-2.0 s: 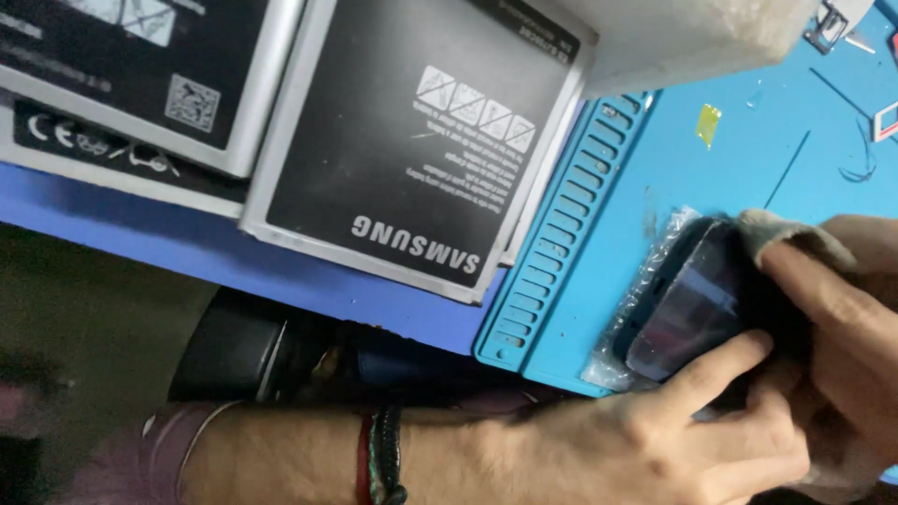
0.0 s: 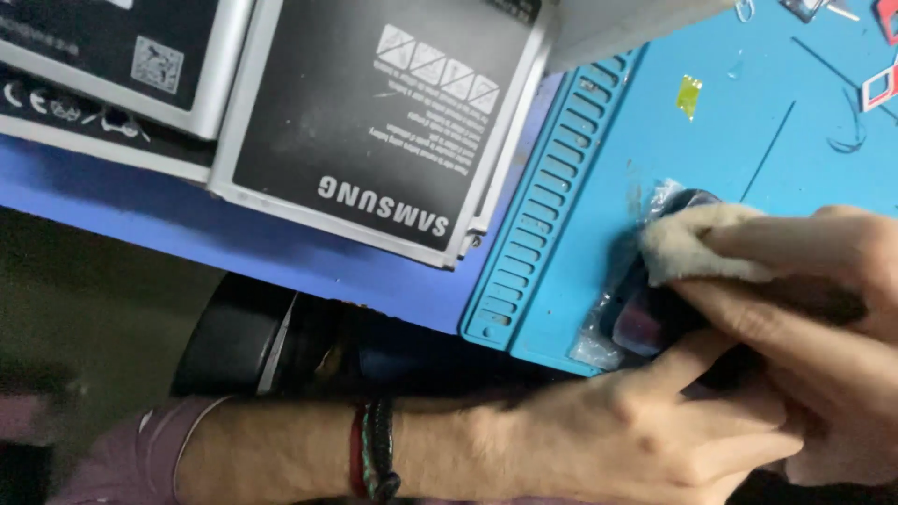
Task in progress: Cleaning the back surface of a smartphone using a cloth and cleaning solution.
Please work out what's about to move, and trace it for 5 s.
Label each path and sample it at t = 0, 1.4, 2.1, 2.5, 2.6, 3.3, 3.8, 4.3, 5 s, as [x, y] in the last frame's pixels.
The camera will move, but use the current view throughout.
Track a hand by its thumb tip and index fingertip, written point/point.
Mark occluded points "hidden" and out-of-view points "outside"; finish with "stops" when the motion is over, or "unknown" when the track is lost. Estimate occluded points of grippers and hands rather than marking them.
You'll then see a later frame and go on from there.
dark blue smartphone: [688, 306] [710, 305] [705, 304] [716, 257] [719, 253] [679, 318] [737, 312] [743, 316] [741, 329]
off-white cleaning cloth: [697, 241] [788, 215] [726, 247] [674, 313] [680, 299] [767, 274] [794, 218] [766, 233] [746, 206]
left hand: [758, 438]/[773, 425] [785, 450]/[808, 424] [777, 446]/[781, 419] [772, 442]/[815, 429] [774, 442]/[812, 418] [840, 439]/[854, 417] [860, 459]/outside [895, 471]/outside [891, 470]/outside
right hand: [720, 336]/[661, 297] [761, 455]/[717, 266] [711, 376]/[679, 285] [736, 354]/[659, 344] [746, 376]/[644, 366] [802, 356]/[746, 296] [798, 311]/[776, 239] [779, 316]/[760, 269] [768, 295]/[737, 255]

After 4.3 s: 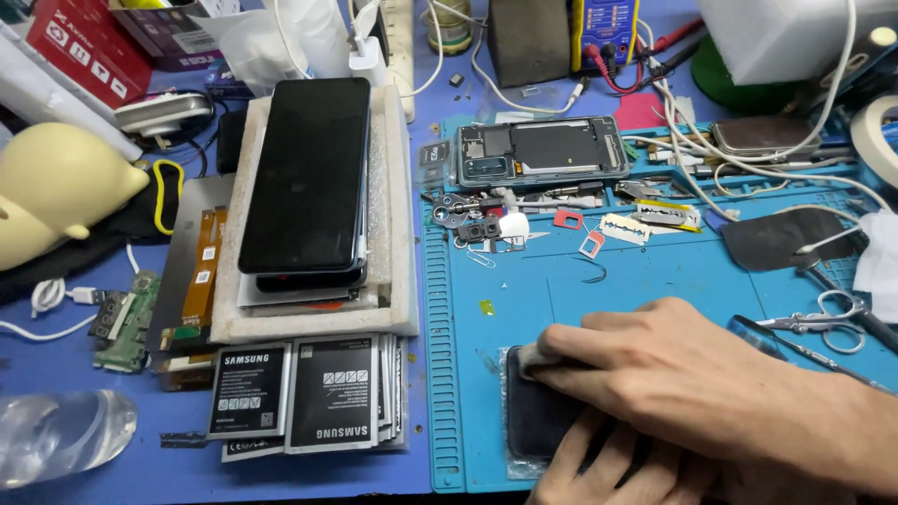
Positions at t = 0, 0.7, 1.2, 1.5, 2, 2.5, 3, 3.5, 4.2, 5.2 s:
dark blue smartphone: [554, 407] [550, 416] [557, 402] [581, 404] [575, 412] [573, 406] [563, 407] [577, 410] [581, 415] [581, 406]
off-white cleaning cloth: [536, 358] [515, 351] [567, 351] [606, 350] [548, 354] [596, 356] [554, 355] [589, 381] [600, 377] [601, 372]
left hand: [704, 468]/[722, 438] [699, 468]/[719, 437] [688, 468]/[724, 443] [682, 479]/[720, 442] [663, 484]/[682, 448] [648, 480]/[668, 444] [638, 482]/[661, 451] [672, 492]/[687, 451] outside/[674, 479] outside/[671, 480]
right hand: [579, 397]/[548, 376] [560, 389]/[536, 374] [606, 395]/[557, 358] [650, 394]/[584, 352] [611, 398]/[556, 363] [651, 429]/[589, 368] [628, 438]/[555, 372] [640, 456]/[579, 397] [651, 418]/[595, 395] [640, 425]/[601, 384]

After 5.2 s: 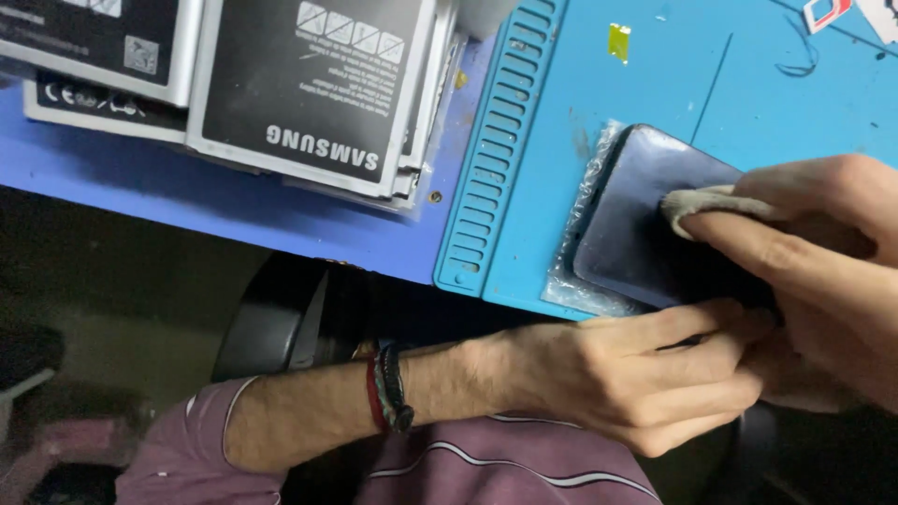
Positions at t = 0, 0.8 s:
off-white cleaning cloth: [709, 205] [725, 192]

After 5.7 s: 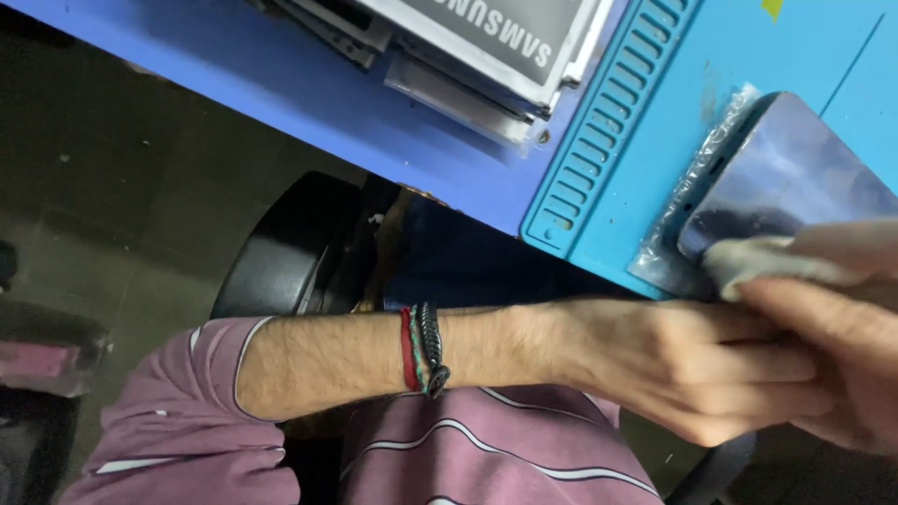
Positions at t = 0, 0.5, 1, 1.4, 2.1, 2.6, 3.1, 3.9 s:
dark blue smartphone: [793, 189] [793, 201] [892, 250] outside outside outside outside outside
off-white cleaning cloth: hidden [698, 275] [813, 329] [807, 326] [797, 328] [707, 277] [762, 324] outside
left hand: [805, 391]/[812, 372] [779, 390]/[819, 379] [808, 467]/[801, 423] [747, 262]/[746, 263] [731, 260]/[732, 261] [720, 269]/[732, 258] [714, 265]/[733, 262] [838, 371]/outside

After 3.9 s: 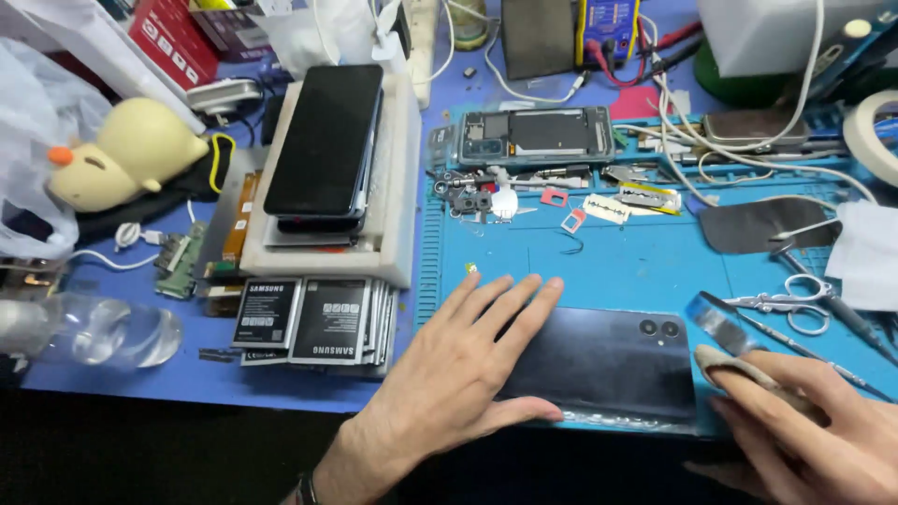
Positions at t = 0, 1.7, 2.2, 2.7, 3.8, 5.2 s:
dark blue smartphone: [596, 362] hidden [636, 392] [663, 398] [567, 348] [541, 353]
off-white cleaning cloth: [744, 376] [761, 394] [806, 386] [840, 441] [733, 359] [630, 323]
bubble wrap sheet: [610, 419] hidden [643, 331] [496, 312] stops
right hand: [716, 426]/[719, 361] [731, 423]/[729, 376] [782, 402]/[803, 373] [882, 445]/[863, 434] [776, 461]/[704, 353] [641, 443]/[612, 330]

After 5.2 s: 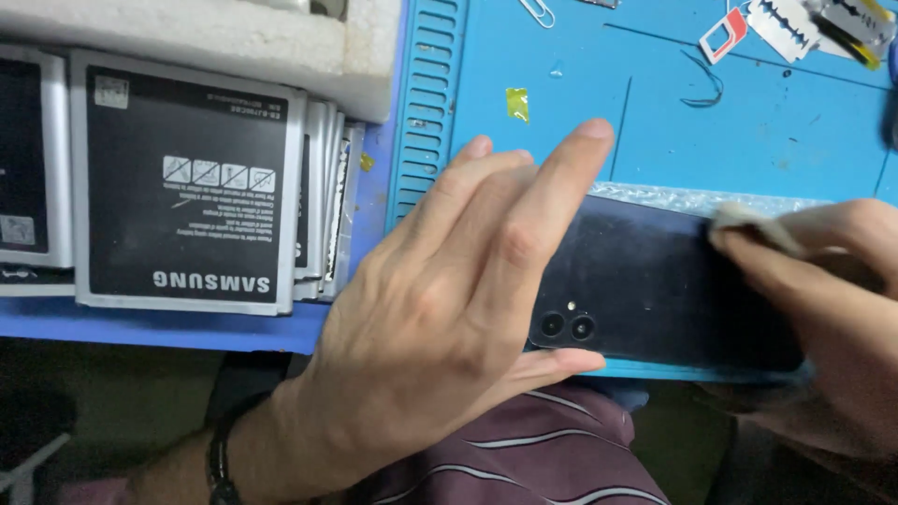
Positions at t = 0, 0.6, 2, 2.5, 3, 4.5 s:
dark blue smartphone: [659, 288] [627, 301] [613, 311] [611, 309] [602, 310] [726, 316]
off-white cleaning cloth: [758, 229] [667, 219] [660, 219] [659, 215] [622, 216] [764, 250]
left hand: [616, 383]/[585, 148] [608, 374]/[582, 146] [602, 366]/[566, 128] [601, 364]/[569, 125] [596, 372]/[556, 128] [607, 370]/[619, 191]
right hand: [707, 388]/[723, 234] [648, 342]/[642, 225] [614, 422]/[618, 231] [622, 422]/[627, 228] [620, 349]/[603, 237] [771, 319]/[734, 251]

